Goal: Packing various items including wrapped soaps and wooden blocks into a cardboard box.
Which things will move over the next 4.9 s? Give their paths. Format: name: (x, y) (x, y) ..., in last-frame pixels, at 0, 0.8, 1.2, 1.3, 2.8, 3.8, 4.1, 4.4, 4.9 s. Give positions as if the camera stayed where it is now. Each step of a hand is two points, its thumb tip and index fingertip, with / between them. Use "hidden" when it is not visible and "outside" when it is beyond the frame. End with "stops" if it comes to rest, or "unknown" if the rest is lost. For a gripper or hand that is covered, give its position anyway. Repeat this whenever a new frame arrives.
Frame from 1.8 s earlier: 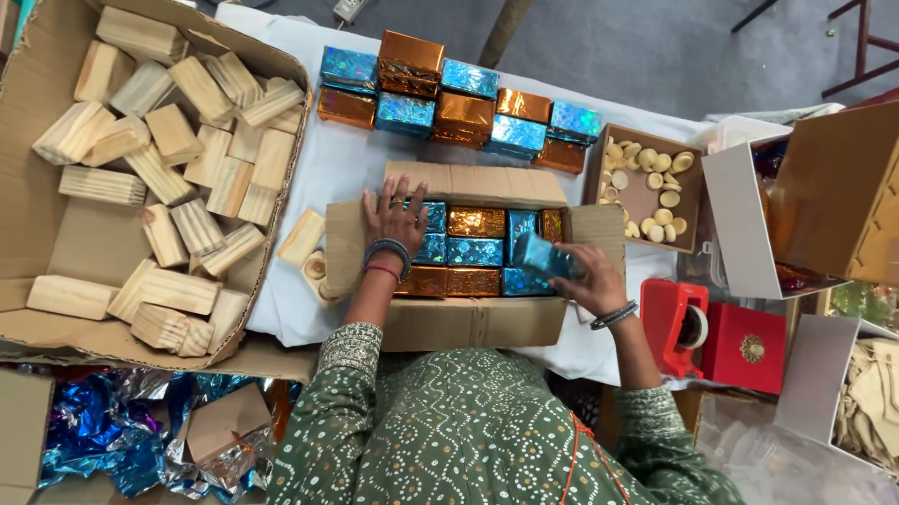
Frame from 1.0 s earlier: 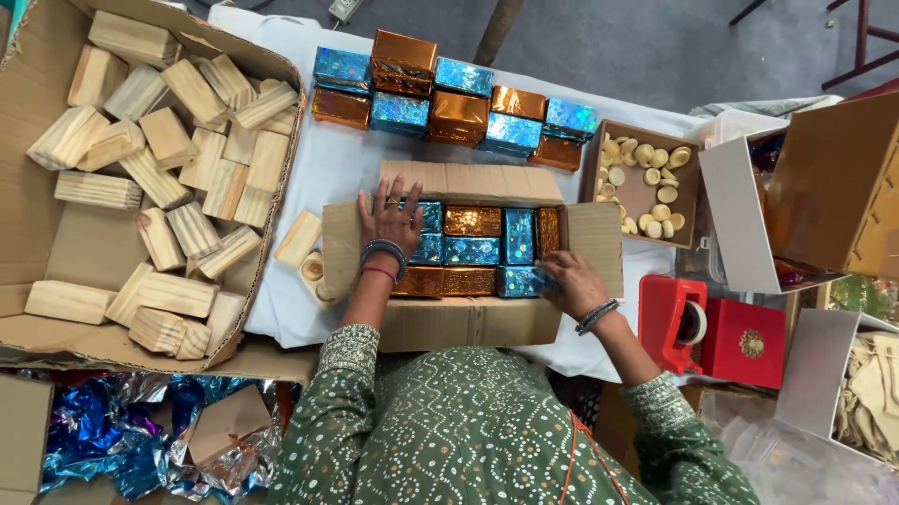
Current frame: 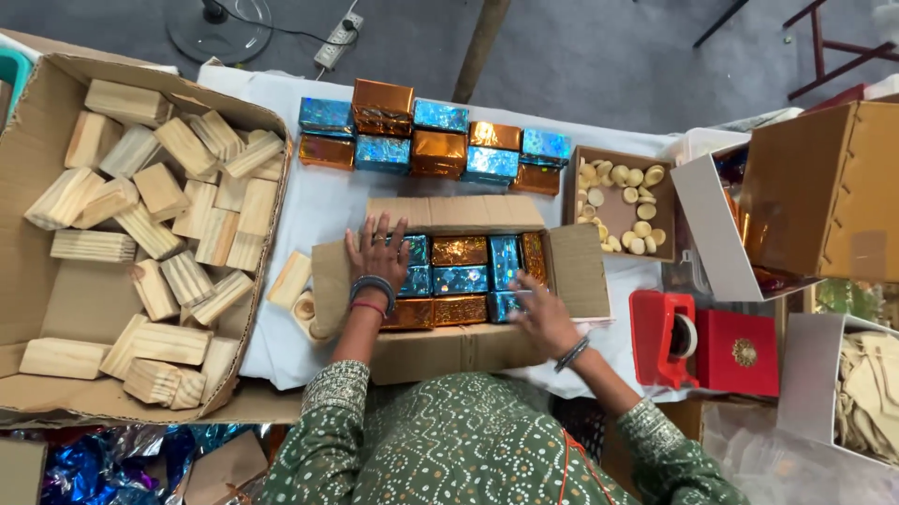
orange foil-wrapped soap: (438, 151) (438, 151) (438, 151) (438, 151) (461, 282) (457, 312) (454, 317) (465, 312) (466, 316)
right hand: (511, 319)/(512, 286) (509, 193)/(518, 170) (551, 196)/(555, 186) (518, 205)/(520, 194) (481, 298)/(465, 266) (469, 338)/(459, 297) (470, 328)/(457, 304) (431, 340)/(414, 316) (463, 268)/(460, 249)

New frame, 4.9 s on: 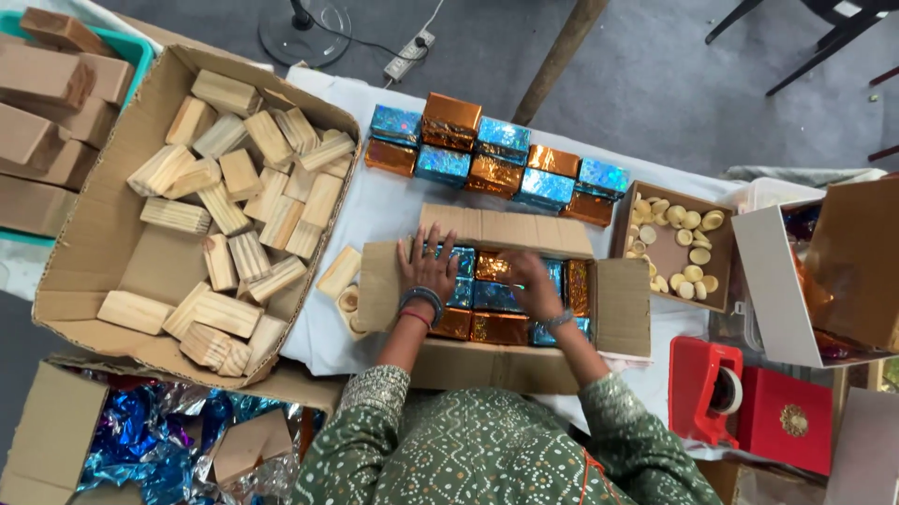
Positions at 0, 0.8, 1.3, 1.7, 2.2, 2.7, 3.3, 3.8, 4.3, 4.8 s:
orange foil-wrapped soap: (452, 115) (444, 119) (501, 289) (498, 295) (504, 291) stops
blue foil-wrapped soap: (503, 136) (503, 136) (503, 136) (503, 136) (503, 136) (497, 128) (505, 258) (505, 266) (507, 264) (508, 258)
right hand: (504, 277)/(504, 258) (462, 139)/(460, 100) (520, 305)/(513, 272) (513, 303)/(516, 283) (522, 263)/(528, 247) (503, 152)/(505, 115) (517, 280)/(509, 245) (523, 277)/(534, 257) (522, 278)/(534, 255) (497, 161)/(502, 140)

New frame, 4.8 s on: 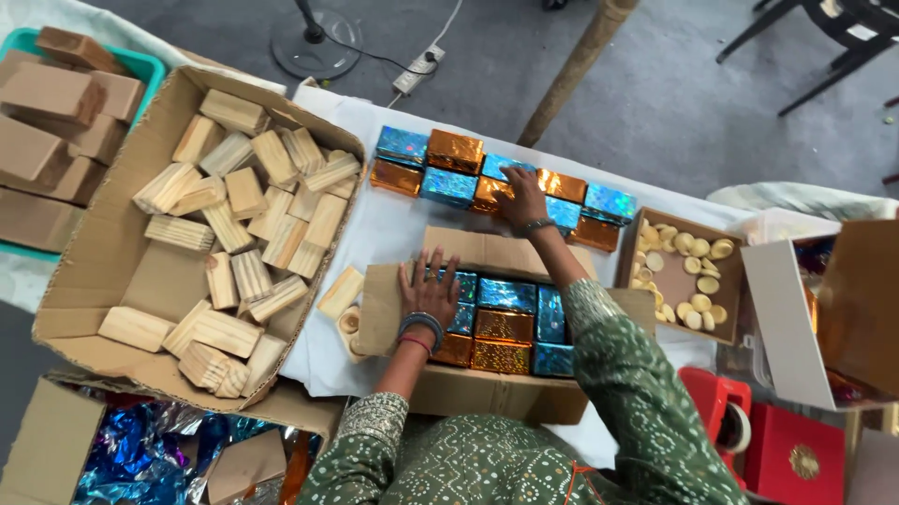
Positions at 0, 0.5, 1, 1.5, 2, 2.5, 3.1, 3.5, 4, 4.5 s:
orange foil-wrapped soap: (455, 150) (444, 145) (569, 293) (554, 300) stops
right hand: (496, 190)/(502, 168) (466, 163)/(460, 129) (575, 317)/(591, 294) (535, 320)/(564, 312) (539, 323)/(543, 287) (550, 323)/(550, 289) (506, 339)/(511, 300) (530, 301)/(544, 274) (481, 342)/(485, 304) (547, 246)/(552, 232)

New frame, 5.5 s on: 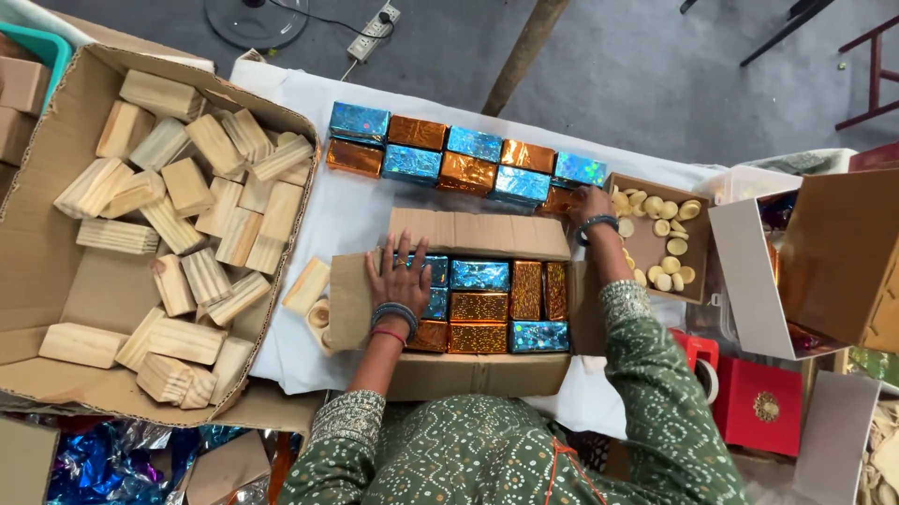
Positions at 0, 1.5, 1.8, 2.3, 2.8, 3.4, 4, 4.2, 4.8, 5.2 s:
orange foil-wrapped soap: (562, 202) (469, 310) (466, 312) (498, 277) (480, 306) (532, 254) (560, 203) (573, 207) stops
left hand: (427, 266)/(424, 236) (425, 265)/(421, 237) (422, 265)/(418, 238) (426, 263)/(423, 235) (419, 256)/(419, 236) (447, 294)/(444, 261) (450, 293)/(445, 259) (451, 292)/(445, 257) (453, 290)/(449, 256) (457, 294)/(452, 260)
right hand: (571, 207)/(574, 192) (478, 327)/(477, 285) (476, 329)/(476, 289) (515, 295)/(517, 259) (492, 326)/(487, 288) (535, 277)/(550, 246) (582, 206)/(574, 192) (590, 205)/(595, 194) (646, 299)/(648, 294) (539, 334)/(533, 321)

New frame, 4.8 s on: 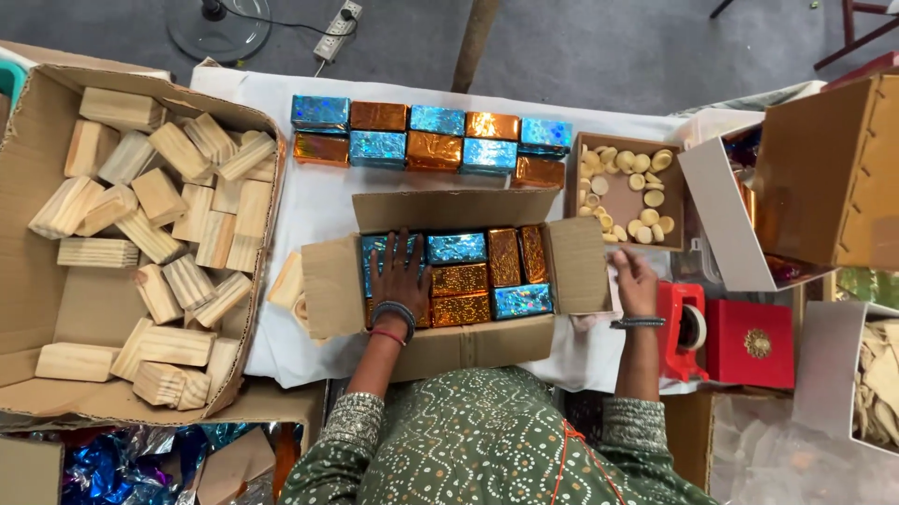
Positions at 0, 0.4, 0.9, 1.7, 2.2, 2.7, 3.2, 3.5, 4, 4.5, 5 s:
small cardboard packing box: (458, 282) (454, 284) (464, 302) (470, 288) (467, 298) (468, 299) (467, 291) (464, 279) stops
left hand: (428, 267)/(419, 234) (432, 270)/(422, 238) (284, 305)/(273, 289) (393, 312)/(392, 293) (423, 287)/(428, 265) (421, 288)/(432, 266) (417, 284)/(427, 257) (376, 261)/(394, 251) (446, 315)/(444, 282) (448, 313)/(440, 284) (443, 299)/(436, 267)
right hand: (621, 253)/(624, 249) (517, 299)/(510, 288) (517, 309)/(512, 293) (519, 260)/(530, 219) (522, 275)/(524, 239) (534, 380)/(515, 308) (548, 359)/(535, 323) (531, 292)/(546, 259) (526, 277)/(557, 234) (502, 292)/(504, 262) (493, 283)/(509, 255)

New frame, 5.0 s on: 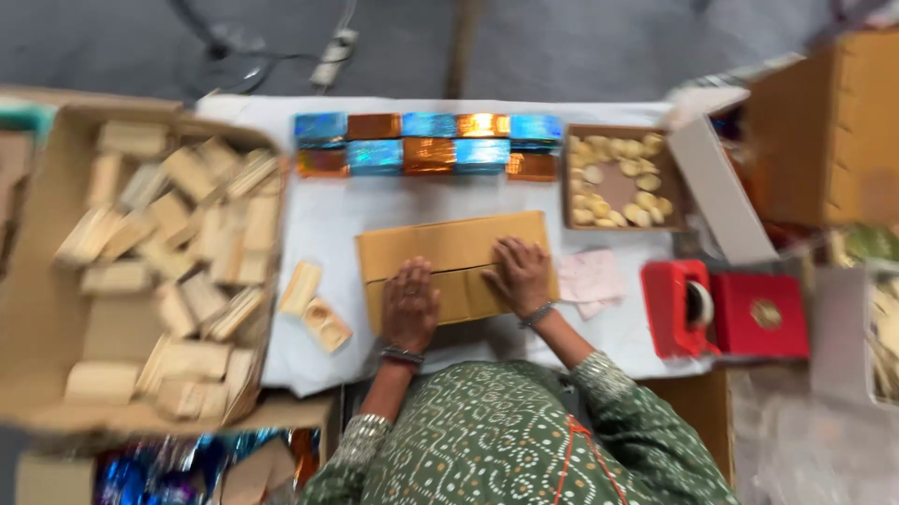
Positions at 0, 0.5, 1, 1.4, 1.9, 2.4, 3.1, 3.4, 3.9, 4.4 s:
small cardboard packing box: (457, 269) (449, 276) (453, 277) (453, 274) (435, 280) (433, 300) (434, 287) (433, 285) (433, 291) (434, 277)
left hand: (436, 293)/(425, 262) (436, 283)/(425, 255) (448, 282)/(438, 248) (445, 277)/(439, 251) (424, 277)/(415, 248) (426, 289)/(420, 260) (430, 283)/(422, 250) (426, 285)/(421, 253) (431, 292)/(423, 257) (428, 280)/(418, 248)
right hand: (483, 272)/(495, 242) (479, 269)/(496, 234) (481, 248)/(502, 220) (480, 241)/(502, 219) (459, 258)/(479, 231) (466, 259)/(484, 237) (483, 270)/(495, 238) (481, 268)/(495, 238) (484, 263)/(500, 226) (476, 244)/(491, 226)

